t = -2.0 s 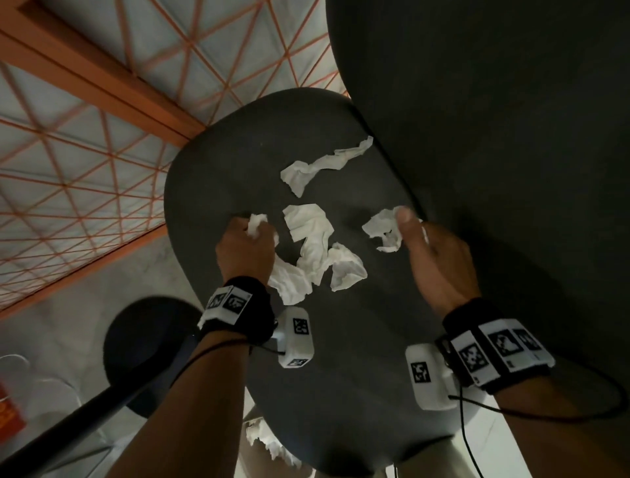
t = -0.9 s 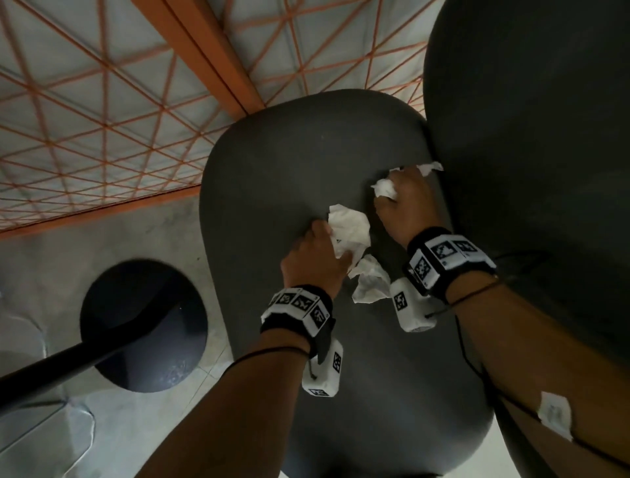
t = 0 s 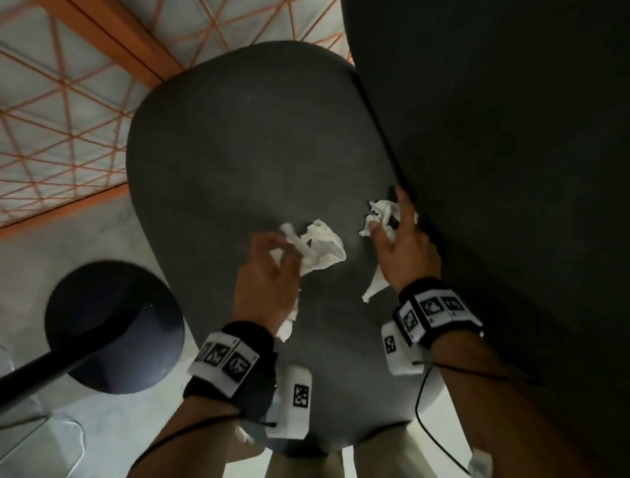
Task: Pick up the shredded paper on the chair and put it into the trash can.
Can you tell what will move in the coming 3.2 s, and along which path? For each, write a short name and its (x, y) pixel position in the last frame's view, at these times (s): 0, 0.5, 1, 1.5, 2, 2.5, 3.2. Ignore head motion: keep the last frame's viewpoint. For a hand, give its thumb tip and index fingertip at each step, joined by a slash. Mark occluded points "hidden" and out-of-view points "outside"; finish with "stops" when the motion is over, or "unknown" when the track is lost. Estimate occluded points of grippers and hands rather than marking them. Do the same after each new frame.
long twisted white paper strip: (378, 283) (376, 290) (383, 330) (388, 374) (358, 408) (319, 462) outside
large crumpled white paper: (289, 286) (304, 311) (320, 339) (288, 404) (307, 454) outside outside
small crumpled white paper: (323, 246) (334, 250) (292, 276) (259, 355) (266, 407) outside outside
small torn white paper: (382, 218) (401, 249) (412, 285) (413, 317) (349, 350) (318, 415) hidden
left hand: (287, 251)/(284, 241) (327, 257)/(320, 243) (293, 286)/(296, 278) (280, 387)/(270, 358) (254, 425)/(253, 416) outside outside
right hand: (375, 220)/(399, 189) (393, 258)/(393, 245) (387, 275)/(395, 295) (400, 326)/(398, 318) (330, 364)/(340, 342) (324, 413)/(313, 428) outside

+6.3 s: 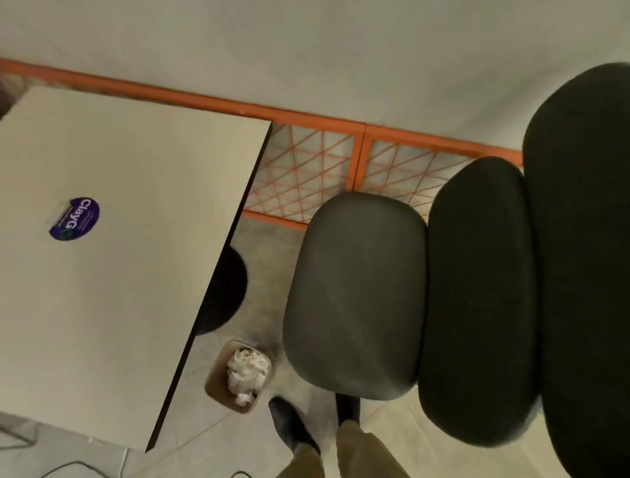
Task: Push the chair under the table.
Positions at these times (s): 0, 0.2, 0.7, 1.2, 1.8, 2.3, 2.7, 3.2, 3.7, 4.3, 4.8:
grey padded chair: (418, 301) (418, 301) (418, 301) (418, 301) (418, 301) (418, 301) (418, 301) (418, 301) (418, 301) (413, 281) (397, 277)

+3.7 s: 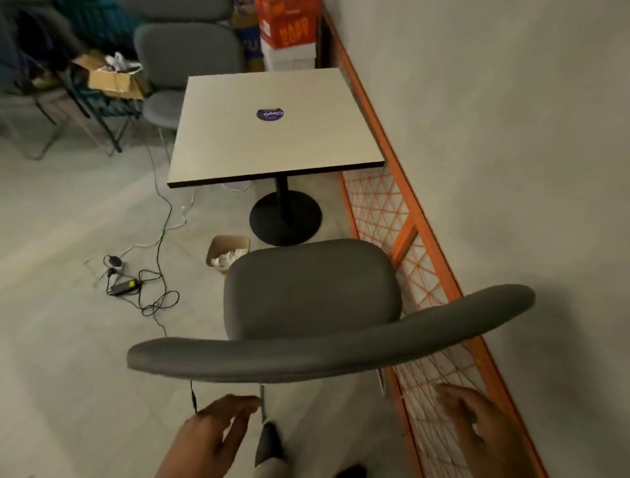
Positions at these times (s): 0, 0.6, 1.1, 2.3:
grey padded chair: (317, 320) (320, 314) (319, 302) (312, 209)

